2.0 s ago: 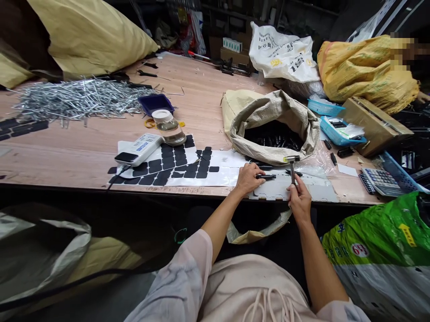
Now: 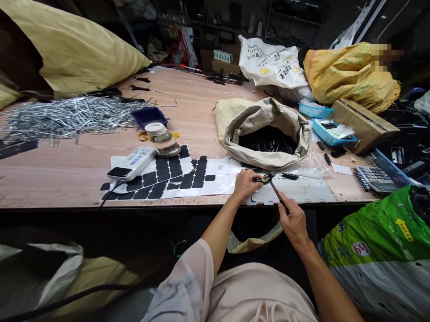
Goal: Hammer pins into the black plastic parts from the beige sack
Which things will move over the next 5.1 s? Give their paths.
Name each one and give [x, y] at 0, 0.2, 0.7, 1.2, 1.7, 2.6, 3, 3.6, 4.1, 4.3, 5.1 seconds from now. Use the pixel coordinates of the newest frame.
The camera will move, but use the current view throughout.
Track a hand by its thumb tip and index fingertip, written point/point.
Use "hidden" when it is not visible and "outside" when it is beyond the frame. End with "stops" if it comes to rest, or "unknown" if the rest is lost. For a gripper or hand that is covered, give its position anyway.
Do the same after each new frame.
small hammer with yellow tip: [277, 193] [273, 190] [275, 191] [290, 176] [291, 176] [292, 177] [289, 185] [273, 189] [281, 186] [289, 177] [312, 180]
black plastic part: [259, 180] [259, 179] [260, 180] [267, 192] hidden hidden hidden hidden hidden hidden hidden
black plastic part: [255, 170] [255, 170] [255, 170] [255, 170] [255, 170] [261, 180] [262, 180] [260, 179] [262, 180] [261, 180] hidden
left hand: [262, 183]/[263, 178] [262, 184]/[263, 178] [261, 184]/[263, 178] [268, 194]/[269, 190] [263, 203]/[267, 202] [260, 181]/[260, 178] [261, 182]/[262, 178] [262, 183]/[263, 178] [262, 183]/[263, 179] [262, 182]/[262, 178] [290, 179]/[292, 172]
right hand: [282, 204]/[277, 191] [280, 203]/[275, 191] [282, 203]/[277, 192] [288, 182]/[287, 177] [288, 184]/[286, 180] [289, 183]/[287, 180] [289, 194]/[286, 186] [280, 203]/[275, 192] [285, 196]/[282, 185] [290, 184]/[288, 176] [314, 182]/[309, 178]

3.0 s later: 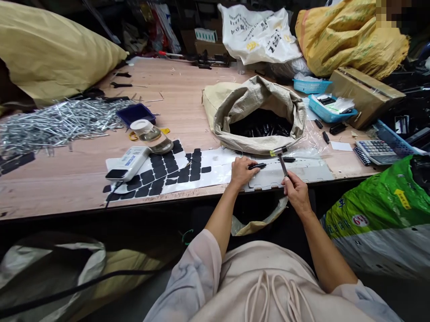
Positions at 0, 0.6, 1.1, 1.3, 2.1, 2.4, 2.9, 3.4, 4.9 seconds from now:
small hammer with yellow tip: [284, 168] [269, 175] [277, 171] [284, 160] [308, 161] [304, 160] [283, 169] [272, 172] [285, 154]
black plastic part: [288, 159] [288, 159] [288, 159] [288, 159] [286, 159] [273, 165] [262, 164] [258, 165] hidden
left hand: [258, 169]/[258, 165] [258, 169]/[259, 165] [259, 169]/[259, 165] [258, 168]/[258, 165] [286, 163]/[288, 155] [274, 168]/[274, 165] [261, 167]/[262, 162] [260, 167]/[263, 163] [254, 131]/[253, 126]
right hand: [285, 177]/[282, 170] [277, 187]/[271, 176] [281, 180]/[278, 169] [285, 167]/[284, 159] [309, 163]/[305, 159] [305, 162]/[300, 159] [284, 178]/[283, 171] [280, 182]/[274, 172] [284, 159]/[282, 160]

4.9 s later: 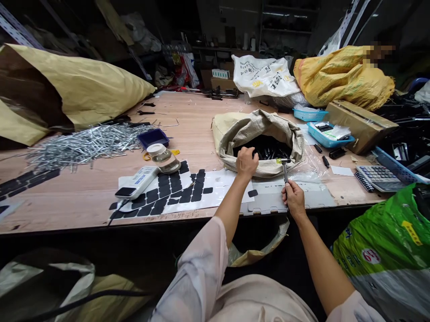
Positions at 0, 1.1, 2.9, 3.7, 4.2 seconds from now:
left hand: [256, 154]/[255, 149] [261, 188]/[260, 183] [261, 189]/[260, 186] [258, 167]/[256, 163] [253, 154]/[249, 155]

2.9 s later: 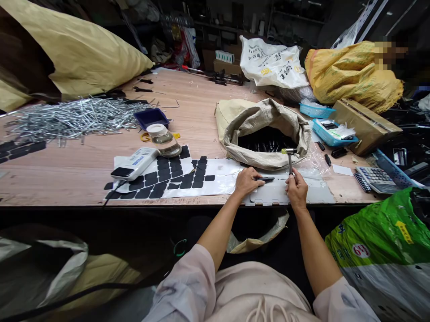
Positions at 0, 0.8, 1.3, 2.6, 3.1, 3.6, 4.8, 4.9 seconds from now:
small hammer with yellow tip: hidden [292, 171] [292, 170] [279, 186] [281, 185] [290, 172] [294, 171] [294, 170]
left hand: [263, 181]/[262, 178] [263, 159]/[261, 155] [257, 145]/[252, 146] [266, 183]/[266, 177] [266, 182]/[266, 178] [266, 182]/[265, 179] [265, 146]/[262, 147] [266, 148]/[264, 148]

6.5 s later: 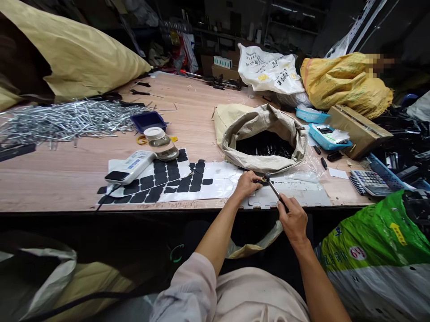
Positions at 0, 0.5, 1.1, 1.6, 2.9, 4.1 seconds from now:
small hammer with yellow tip: [276, 192] [283, 184] [289, 177] [289, 175] [288, 177] [277, 187]
black plastic part: [261, 182] [264, 182] [269, 201] hidden hidden hidden
left hand: [260, 185]/[264, 180] [262, 185]/[263, 181] [267, 203]/[263, 204] [260, 182]/[261, 179] stops
right hand: [282, 200]/[279, 193] [285, 193]/[284, 187] [288, 174]/[285, 176] [286, 176]/[284, 178] [289, 175]/[285, 178] [285, 195]/[282, 188]

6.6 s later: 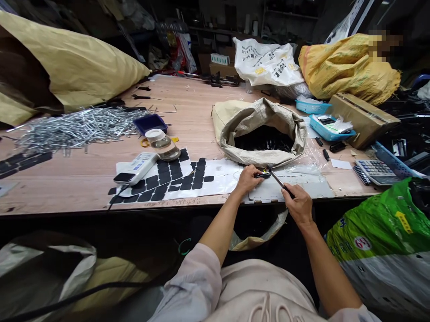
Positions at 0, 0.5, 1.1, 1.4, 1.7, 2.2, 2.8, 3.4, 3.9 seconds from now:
small hammer with yellow tip: [278, 181] [279, 180] [287, 169] [289, 168] [288, 168] [288, 168] [289, 167] [284, 175] [282, 179]
black plastic part: [262, 175] [263, 176] [262, 177] [264, 201] hidden hidden hidden hidden hidden
black plastic part: hidden hidden hidden hidden hidden hidden [268, 147] [265, 174] [266, 174]
left hand: [263, 178]/[264, 175] [263, 179]/[265, 175] [263, 179]/[264, 176] [262, 204]/[263, 199] [265, 206]/[266, 197] [270, 140]/[266, 142] [269, 150]/[268, 146] [266, 176]/[267, 173] [266, 176]/[267, 173]
right hand: [285, 188]/[283, 183] [285, 189]/[284, 184] [288, 170]/[285, 173] [289, 170]/[286, 173] [288, 170]/[286, 174] [288, 170]/[285, 173] [289, 170]/[286, 173] [290, 183]/[288, 181] [287, 188]/[286, 183]

